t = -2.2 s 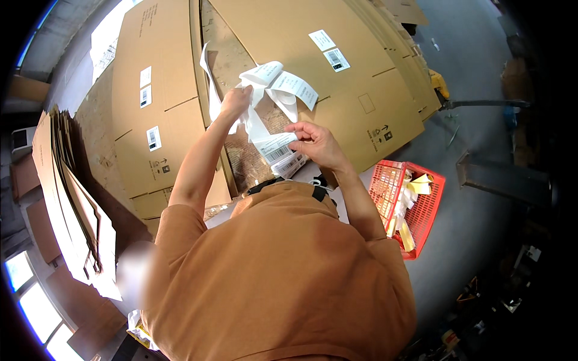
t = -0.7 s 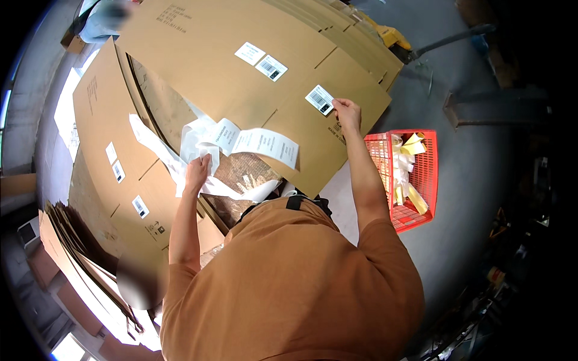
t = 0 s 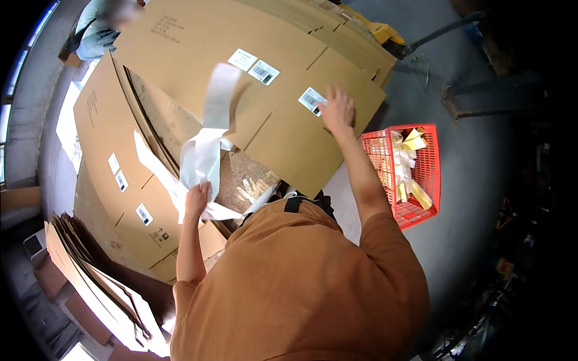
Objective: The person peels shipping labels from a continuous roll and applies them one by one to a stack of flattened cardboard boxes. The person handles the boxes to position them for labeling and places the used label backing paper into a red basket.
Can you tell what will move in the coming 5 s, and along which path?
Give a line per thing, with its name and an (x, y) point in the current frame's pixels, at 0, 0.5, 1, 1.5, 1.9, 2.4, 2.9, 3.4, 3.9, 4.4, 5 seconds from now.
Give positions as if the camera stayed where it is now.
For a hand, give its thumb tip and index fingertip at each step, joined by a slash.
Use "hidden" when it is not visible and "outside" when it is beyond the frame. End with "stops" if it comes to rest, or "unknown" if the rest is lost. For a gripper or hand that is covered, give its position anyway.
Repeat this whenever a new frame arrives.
long white strips of labels on backing paper: (202, 162) (226, 245) (249, 201) (284, 259) (265, 260) (243, 246) (239, 196) (217, 188) (235, 157) (269, 129) (209, 159)
flattened cardboard box: (242, 70) (241, 69) (240, 71) (207, 73) (129, 153) (128, 175) stops
white barcode label: (312, 101) (172, 229) stops
left hand: (208, 183)/(204, 192) (257, 286)/(251, 284) (293, 203)/(290, 208) (262, 246)/(261, 247) (244, 286)/(247, 285) (197, 242)/(199, 239) (155, 137)/(176, 136) (117, 138)/(120, 145) (244, 161)/(246, 169) (261, 115)/(265, 115) (169, 155)/(176, 148)
right hand: (317, 104)/(328, 88) (351, 98)/(366, 84) (363, 91)/(371, 93) (341, 107)/(337, 115) (232, 154)/(240, 161) (266, 212)/(249, 205) (273, 194)/(259, 175) (312, 181)/(284, 160) (310, 149)/(283, 129) (303, 186)/(287, 162) (305, 153)/(304, 139)

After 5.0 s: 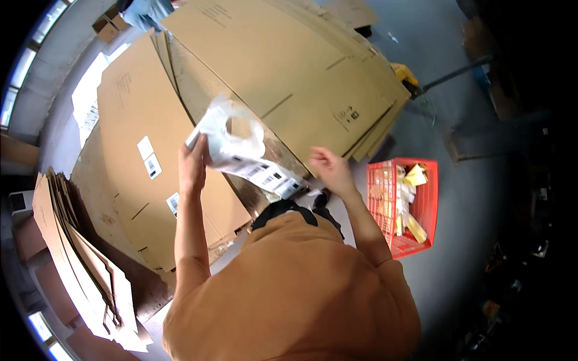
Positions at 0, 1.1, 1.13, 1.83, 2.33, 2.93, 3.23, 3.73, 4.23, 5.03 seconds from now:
long white strips of labels on backing paper: (235, 149) (256, 121) (255, 117) (193, 30) (284, 119) (248, 142) (257, 141) (315, 144) (322, 143) (345, 113)
flattened cardboard box: (275, 63) (266, 12) (251, 9) hidden (302, 51) (274, 82) (278, 84) (332, 69) (327, 83) (332, 56)
stack of flattened cardboard boxes: (343, 59) (343, 59) (343, 59) (343, 59) (343, 59) (343, 59) (355, 42) (421, 59) (410, 60) (355, 37)
left hand: (202, 137)/(208, 133) (245, 90)/(228, 45) (245, 84)/(227, 39) unknown
right hand: (314, 164)/(315, 152) (448, 50)/(430, 40) (461, 38)/(438, 29) (403, 12)/(399, 4) (387, 138)/(385, 140) (396, 86)/(405, 86) (403, 102)/(403, 107) (495, 117)/(493, 106) (481, 149)/(467, 112) (365, 30)/(363, 17)

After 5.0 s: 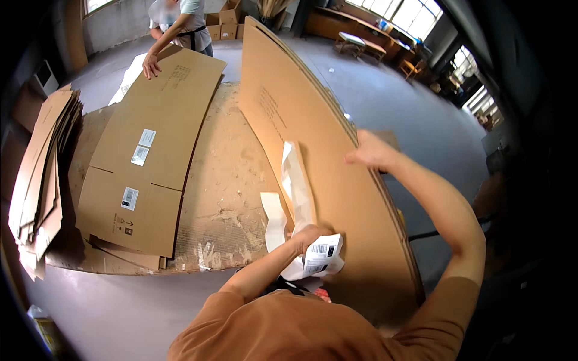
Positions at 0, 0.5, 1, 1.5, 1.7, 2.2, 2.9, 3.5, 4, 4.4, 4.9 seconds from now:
long white strips of labels on backing paper: (303, 226) (360, 229) (372, 218) (304, 342) outside (315, 311) (273, 314) (251, 287) (256, 238) (265, 239) (264, 238)
stack of flattened cardboard boxes: (334, 162) (278, 172) (299, 241) (307, 241) (305, 230) (281, 194) (284, 167) stops
flattened cardboard box: hidden hidden (276, 227) (287, 234) (286, 223) (274, 188) (282, 156) stops
white text label: hidden hidden hidden hidden hidden hidden (290, 296) (275, 290) (280, 226) (327, 183) (290, 144)
white barcode label: hidden hidden hidden hidden hidden hidden (260, 339) (228, 298) (238, 234) (256, 224) (259, 235)
left hand: (332, 231)/(333, 238) (374, 191)/(378, 190) (315, 254)/(318, 248) (278, 347)/(280, 340) (266, 357)/(269, 350) (300, 297)/(301, 301) (233, 325)/(233, 324) (217, 261)/(218, 260) (241, 202)/(248, 207) (261, 206)/(264, 210) (261, 217)/(261, 223)
right hand: (345, 159)/(354, 148) (424, 208)/(415, 185) (376, 169)/(365, 171) (368, 168)/(362, 167) (370, 171)/(365, 168) (341, 147)/(332, 142) (305, 278)/(293, 263) (279, 270)/(262, 257) (296, 230)/(296, 226) (341, 199)/(343, 197) (298, 156)/(301, 155)

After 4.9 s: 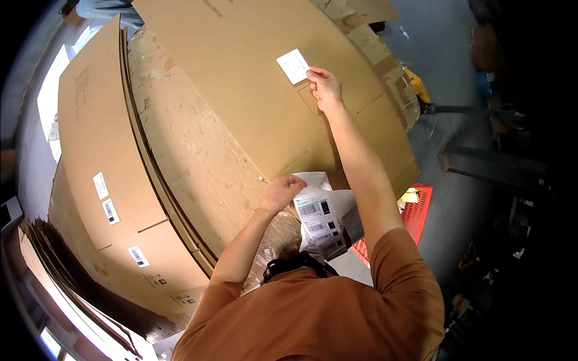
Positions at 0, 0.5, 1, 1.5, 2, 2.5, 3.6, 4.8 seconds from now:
long white strips of labels on backing paper: (321, 208) (323, 208) (321, 211) (322, 210) (337, 235) (331, 234) (324, 211) (325, 209)
white barcode label: (313, 207) (316, 208) (316, 209) (315, 197) (351, 239) (344, 228) (313, 96) (318, 99)
white barcode label: (321, 227) (319, 226) (317, 228) (319, 229) (370, 301) (357, 261) (327, 205) (343, 225)
left hand: (303, 184)/(305, 187) (306, 186)/(309, 189) (305, 186)/(308, 189) (303, 173)/(308, 179) (316, 219)/(324, 191) (317, 200)/(311, 195) (295, 188)/(293, 186) (297, 178)/(291, 182)
right hand: (307, 73)/(309, 70) (307, 74)/(309, 72) (284, 76)/(298, 53) (335, 177)/(331, 154) (352, 217)/(349, 202) (357, 214)/(356, 210) (325, 97)/(326, 99) (345, 190)/(339, 165)

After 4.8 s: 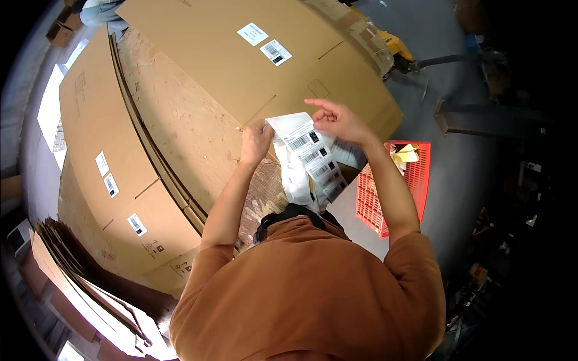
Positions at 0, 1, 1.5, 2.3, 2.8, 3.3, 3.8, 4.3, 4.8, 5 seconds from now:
long white strips of labels on backing paper: (305, 153) (312, 165) (310, 155) (312, 154) (317, 182) (322, 194) (332, 201) (327, 253) (374, 275) (371, 272)
flattened cardboard box: (255, 49) (255, 49) (255, 49) (255, 49) (255, 49) (257, 49) (257, 52) (201, 71) (128, 182) (128, 182)
white barcode label: (303, 140) (309, 149) (330, 91) (319, 94) (317, 90) (171, 256) stops
left hand: (272, 125)/(269, 132) (291, 136)/(279, 148) (281, 138)/(272, 138) (295, 123)/(306, 91) (300, 169)/(317, 143) (309, 198)/(301, 182) (292, 222)/(272, 213) (267, 311)/(233, 306) (349, 308)/(343, 294) (342, 309)/(332, 297)
right hand: (315, 125)/(306, 104) (324, 140)/(320, 132) (342, 95)/(341, 95) (331, 97)/(330, 98) (306, 102)/(315, 82) (368, 94)/(377, 85) (374, 105)/(368, 107) (370, 142)/(354, 129) (262, 232)/(257, 223) (329, 192)/(302, 198)

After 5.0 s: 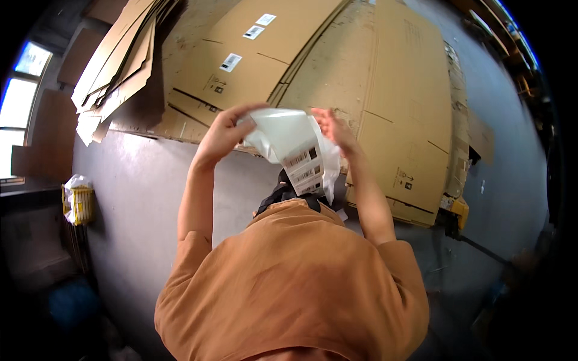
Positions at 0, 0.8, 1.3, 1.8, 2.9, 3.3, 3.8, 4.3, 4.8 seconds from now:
long white strips of labels on backing paper: (291, 144) (337, 131) (339, 104) (339, 94) (320, 77) (346, 87) (347, 88) (345, 90) (334, 102)
white text label: hidden hidden hidden (357, 98) (340, 78) (353, 75) (358, 82) (385, 94) (413, 118)
left hand: (253, 126)/(265, 109) (303, 98)/(312, 100) (310, 60)/(313, 62) (317, 50)/(328, 56) (296, 51)/(296, 53) (337, 68)/(352, 47) (353, 76)/(361, 74) (344, 86)/(335, 84) (329, 101)/(323, 97)
right hand: (328, 108)/(312, 111) (355, 139)/(355, 125) (372, 116)/(374, 114) (360, 109)/(386, 91) (353, 79)/(363, 63) (364, 78)/(368, 68) (368, 85)/(372, 76) (397, 101)/(397, 101) (418, 126)/(417, 128)

